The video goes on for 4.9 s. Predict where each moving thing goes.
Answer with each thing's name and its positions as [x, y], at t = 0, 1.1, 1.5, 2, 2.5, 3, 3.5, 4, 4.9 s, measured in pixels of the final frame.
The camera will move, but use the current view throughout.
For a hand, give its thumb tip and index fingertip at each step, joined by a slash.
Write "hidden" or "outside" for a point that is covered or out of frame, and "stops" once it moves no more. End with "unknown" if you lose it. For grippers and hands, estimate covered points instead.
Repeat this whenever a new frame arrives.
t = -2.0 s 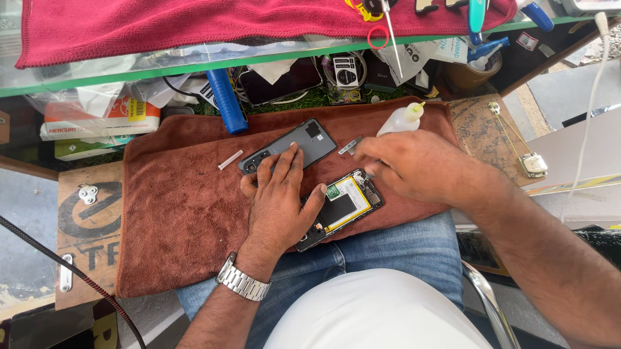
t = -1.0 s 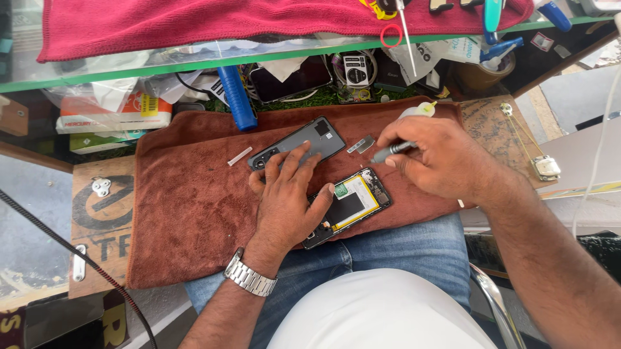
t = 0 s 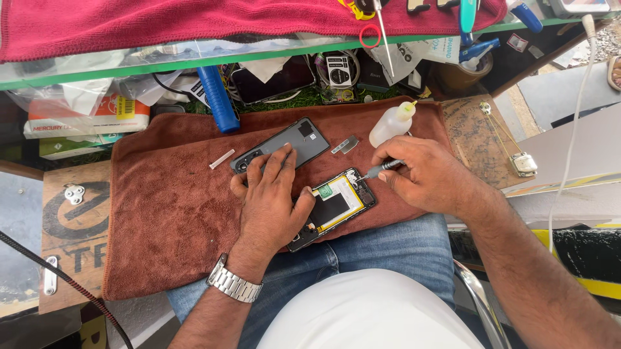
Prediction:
small grey precision screwdriver: [382, 168] [369, 169] [370, 165] [371, 168] [378, 166] [378, 164] [341, 158] [381, 174] [370, 176]
left hand: [306, 194]/[290, 156] [306, 191]/[290, 157] [307, 190]/[290, 156] [307, 191]/[294, 158] [307, 192]/[297, 159] [305, 195]/[298, 161] [311, 209]/[315, 170] [304, 188]/[293, 157] [303, 191]/[298, 165]
right hand: [382, 176]/[377, 162] [366, 161]/[363, 156] [364, 173]/[343, 152] [366, 158]/[368, 153] [368, 178]/[368, 152] [375, 173]/[366, 159] [341, 167]/[338, 155] [379, 183]/[373, 174] [362, 184]/[361, 172]

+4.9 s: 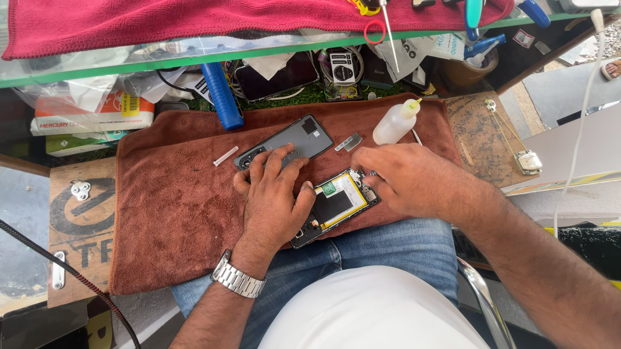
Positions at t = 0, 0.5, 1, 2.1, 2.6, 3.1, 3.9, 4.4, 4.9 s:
small grey precision screwdriver: [374, 174] [376, 172] [379, 173] [379, 156] [382, 160] [389, 171] [391, 168] [386, 173] [387, 173]
left hand: [306, 189]/[302, 163] [305, 190]/[302, 165] [306, 189]/[303, 164] [316, 207]/[324, 169] [305, 189]/[308, 153] [298, 184]/[291, 150] [307, 191]/[312, 169] [319, 207]/[324, 192] [318, 208]/[324, 192]
right hand: [365, 182]/[364, 171] [369, 177]/[377, 173] [371, 179]/[380, 171] [376, 162]/[376, 151] [381, 166]/[381, 157] [385, 179]/[390, 173] [380, 176]/[387, 168] [384, 184]/[371, 157] [387, 186]/[371, 167]

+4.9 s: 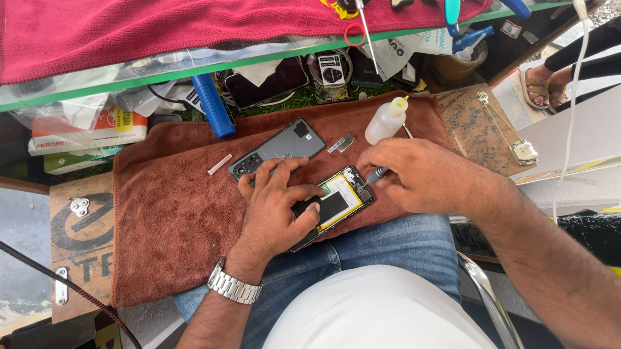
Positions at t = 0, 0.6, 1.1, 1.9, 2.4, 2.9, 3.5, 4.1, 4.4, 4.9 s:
small grey precision screwdriver: [376, 174] [372, 166] [378, 170] [377, 171] [372, 166] [376, 169] [375, 173] [375, 165] [342, 152] [370, 168]
left hand: [313, 212]/[318, 196] [313, 216]/[319, 192] [313, 216]/[319, 193] [313, 216]/[318, 192] [313, 217]/[319, 193] [313, 218]/[318, 193] [312, 218]/[317, 193] [312, 218]/[318, 193] [314, 218]/[318, 188] [298, 192]/[285, 153]
right hand: [377, 186]/[360, 169] [373, 173]/[366, 164] [378, 180]/[374, 172] [370, 183]/[365, 163] [376, 176]/[366, 170] [378, 180]/[370, 172] [370, 188]/[364, 157] [370, 173]/[364, 163] [336, 160]/[335, 148] [367, 175]/[363, 166]

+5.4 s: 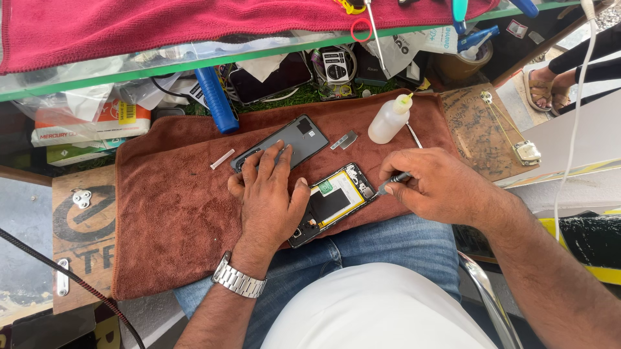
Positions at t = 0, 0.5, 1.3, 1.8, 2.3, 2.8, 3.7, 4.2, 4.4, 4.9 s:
small grey precision screwdriver: [392, 182] [381, 188] [380, 187] [381, 189] [386, 186] [384, 187] [324, 142] [368, 151] [398, 176] [398, 188]
left hand: [301, 183]/[286, 150] [304, 188]/[299, 162] [304, 187]/[296, 163] [305, 186]/[297, 163] [304, 188]/[296, 165] [303, 187]/[295, 163] [301, 185]/[292, 160] [302, 184]/[290, 153] [299, 183]/[284, 150] [299, 183]/[283, 150]
right hand: [387, 189]/[383, 181] [381, 197]/[372, 185] [380, 190]/[382, 188] [378, 188]/[382, 183] [384, 198]/[390, 184] [394, 197]/[374, 166] [327, 147]/[323, 139] [373, 149]/[372, 138] [402, 170]/[399, 163] [406, 181]/[400, 178]

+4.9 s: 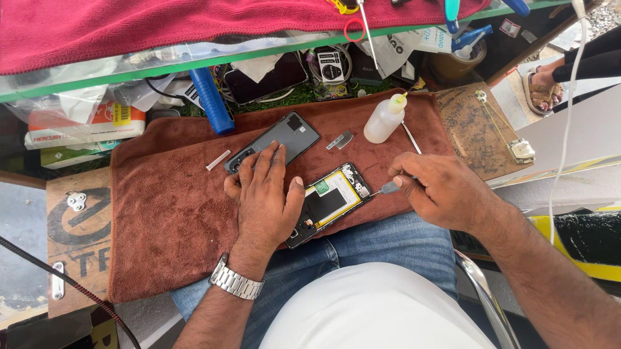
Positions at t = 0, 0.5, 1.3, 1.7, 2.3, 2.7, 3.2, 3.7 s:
small grey precision screwdriver: [393, 186] [379, 183] [378, 190] [379, 185] [383, 186] [384, 165] [316, 142] [359, 139]
right hand: [401, 179]/[394, 176] [370, 188]/[377, 183] [378, 204]/[370, 175] [378, 186]/[373, 175] [398, 191]/[381, 169] [382, 168]/[381, 159] [325, 143]/[318, 138] [364, 148]/[364, 140]

